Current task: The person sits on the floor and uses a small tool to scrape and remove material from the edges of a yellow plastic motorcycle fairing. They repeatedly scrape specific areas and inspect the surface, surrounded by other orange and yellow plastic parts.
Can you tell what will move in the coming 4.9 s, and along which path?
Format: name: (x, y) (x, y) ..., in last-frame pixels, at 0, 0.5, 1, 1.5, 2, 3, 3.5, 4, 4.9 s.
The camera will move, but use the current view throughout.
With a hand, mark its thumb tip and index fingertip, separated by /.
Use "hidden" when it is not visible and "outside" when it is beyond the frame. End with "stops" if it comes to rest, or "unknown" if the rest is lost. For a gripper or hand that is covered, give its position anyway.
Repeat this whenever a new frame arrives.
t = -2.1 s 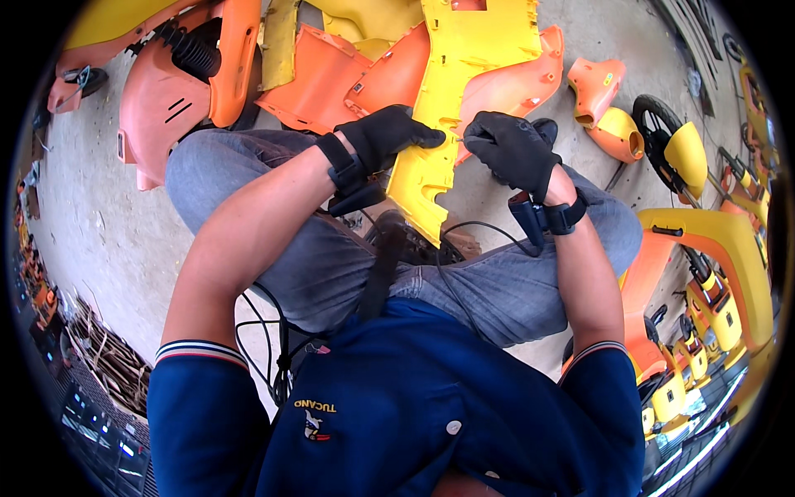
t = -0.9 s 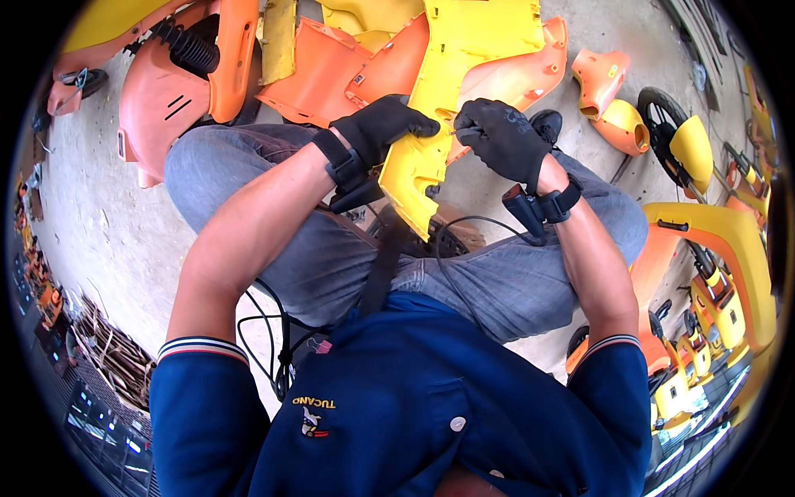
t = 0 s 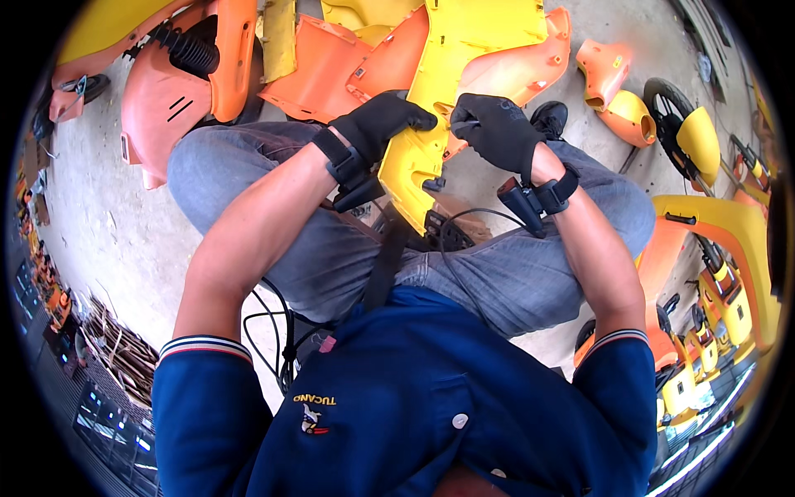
yellow plastic fairing panel: (441, 70) (440, 67) (439, 67) (439, 64) (440, 62) (436, 65) (440, 67) (446, 61) (426, 26)
small metal scraper blade: (448, 124) (448, 121) (444, 120) (449, 115) (449, 113) (438, 118) (443, 116) (448, 90) (466, 42)
left hand: (430, 120)/(438, 118) (430, 113)/(435, 113) (427, 113)/(433, 110) (423, 110)/(428, 111) (428, 109)/(435, 113) (426, 116)/(427, 120) (428, 121)/(427, 122) (408, 77)/(418, 85) (382, 11)/(413, 41)
right hand: (463, 124)/(463, 122) (459, 126)/(462, 123) (458, 123)/(460, 120) (460, 119)/(463, 118) (460, 117)/(470, 119) (450, 122)/(454, 122) (447, 113)/(448, 125) (453, 87)/(445, 96) (458, 51)/(460, 34)

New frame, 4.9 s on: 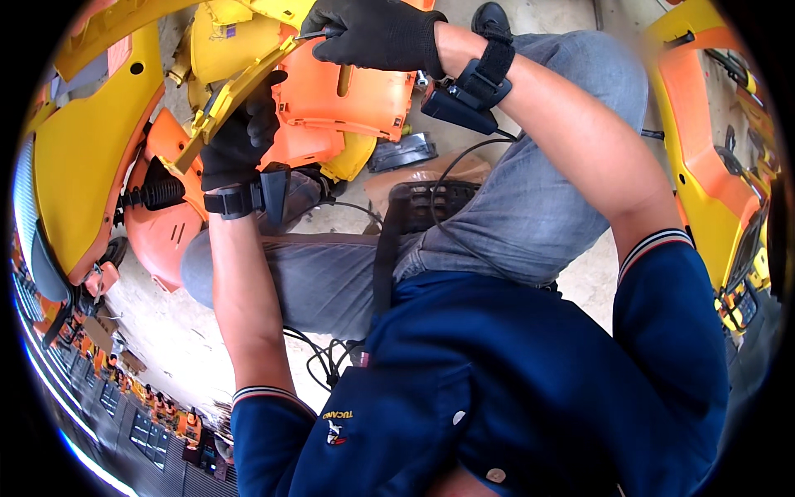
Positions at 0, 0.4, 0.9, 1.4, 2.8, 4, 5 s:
yellow plastic fairing panel: (271, 56) (271, 53) (318, 38) (312, 38) (323, 47) (318, 52) (312, 51)
left hand: (224, 83)/(277, 72) (242, 79)/(284, 72) (321, 107)/(325, 80) (323, 111)/(321, 81) (333, 112)/(338, 89) (283, 83)/(334, 72) (264, 72)/(329, 58)
right hand: (312, 49)/(308, 33) (310, 39)/(314, 33) (333, 50)/(353, 57) (338, 53)/(350, 50) (362, 88)/(361, 99) (350, 78)/(337, 87) (349, 88)/(356, 131)

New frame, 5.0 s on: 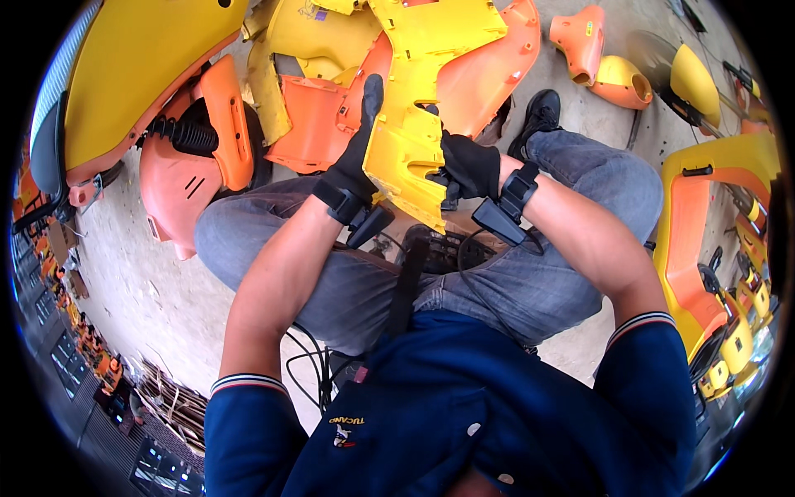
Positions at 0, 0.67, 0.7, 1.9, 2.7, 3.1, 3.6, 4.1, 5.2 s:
yellow plastic fairing panel: (414, 80) (410, 76) (411, 76) (404, 75) (404, 82) (395, 88) (393, 92) (391, 91) (386, 86)
small metal scraper blade: hidden hidden hidden (447, 120) (423, 124) (407, 136) (402, 141) (402, 142) (403, 123)
left hand: (369, 78)/(432, 96) (375, 76)/(427, 93) (373, 75)/(427, 92) (369, 76)/(415, 87) (376, 82)/(417, 90) (362, 92)/(411, 94) (363, 92)/(405, 98) (359, 95)/(403, 100) (348, 83)/(396, 86)
right hand: (425, 125)/(414, 165) (419, 124)/(415, 170) (419, 124)/(413, 170) (460, 126)/(462, 124) (439, 134)/(436, 122) (419, 147)/(416, 132) (414, 153)/(411, 136) (411, 131)/(408, 147) (413, 125)/(417, 137)

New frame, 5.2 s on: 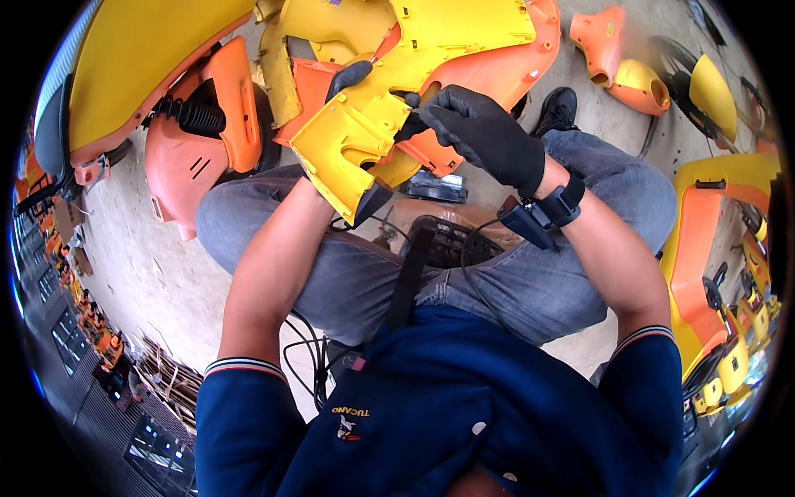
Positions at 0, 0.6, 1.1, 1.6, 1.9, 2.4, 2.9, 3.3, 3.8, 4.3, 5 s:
yellow plastic fairing panel: (400, 72) (401, 76) (399, 79) (399, 76) (400, 75) (401, 73) (409, 73) (407, 75) (412, 76) (415, 77) (421, 76)
small metal scraper blade: (416, 111) (414, 116) (407, 123) (411, 113) (405, 114) (399, 136) (379, 140) (374, 155) (379, 160) (381, 168) (425, 142)
left hand: (361, 66)/(411, 72) (367, 66)/(413, 77) (359, 72)/(411, 80) (356, 68)/(399, 75) (362, 66)/(403, 78) (367, 66)/(415, 75) (372, 81)/(412, 76) (369, 86)/(407, 69) (383, 82)/(428, 91) (382, 83)/(431, 90) (391, 84)/(429, 92)
right hand: (426, 113)/(430, 126) (426, 121)/(433, 124) (415, 127)/(416, 122) (423, 124)/(426, 110) (421, 126)/(422, 113) (416, 141)/(410, 120) (400, 180)/(369, 133) (399, 182)/(362, 142) (401, 182)/(365, 147) (408, 184)/(372, 153) (451, 153)/(438, 131)

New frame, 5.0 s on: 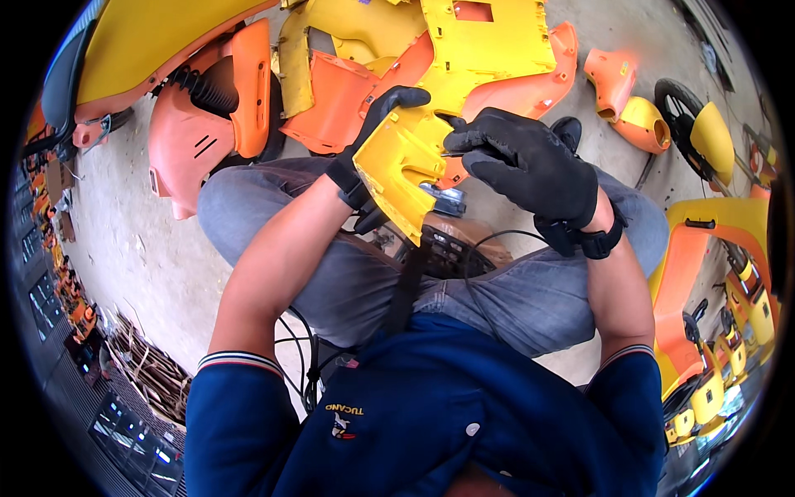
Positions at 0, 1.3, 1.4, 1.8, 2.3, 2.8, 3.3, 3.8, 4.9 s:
small metal scraper blade: (450, 154) (448, 117) (447, 116) (440, 121) (441, 125) (437, 131) (442, 128) hidden hidden
left hand: (421, 93)/(454, 106) (423, 90)/(447, 107) (424, 91)/(445, 108) (427, 95)/(448, 110) (427, 96)/(446, 107) (423, 102)/(439, 110) (427, 102)/(442, 110) (436, 109)/(448, 120) (442, 120)/(458, 114)
right hand: (474, 168)/(462, 145) (464, 130)/(465, 120) (461, 124)/(461, 115) (457, 123)/(454, 121) (456, 130)/(457, 128) (447, 138)/(450, 134) (455, 128)/(457, 128) (450, 135)/(457, 136) (448, 132)/(456, 148)

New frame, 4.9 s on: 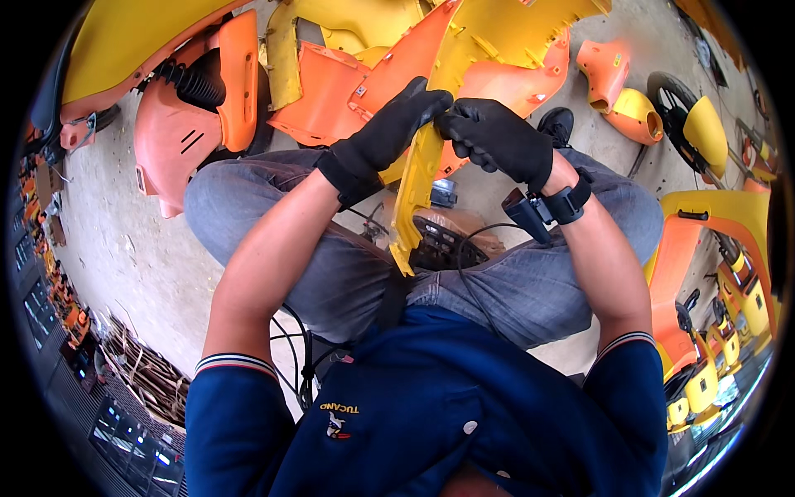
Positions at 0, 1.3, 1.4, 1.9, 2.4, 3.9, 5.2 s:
yellow plastic fairing panel: (445, 82) (447, 75) (448, 67) (459, 54) (435, 42) outside outside
left hand: (434, 109)/(450, 103) (439, 90)/(445, 102) (436, 77)/(444, 90) (426, 44)/(468, 79) (375, 66)/(417, 66) (441, 12)/(439, 11) outside
right hand: (442, 120)/(449, 137) (431, 114)/(438, 140) (438, 102)/(441, 130) (454, 73)/(443, 112) (455, 48)/(442, 83) (504, 31)/(510, 44) (526, 25)/outside

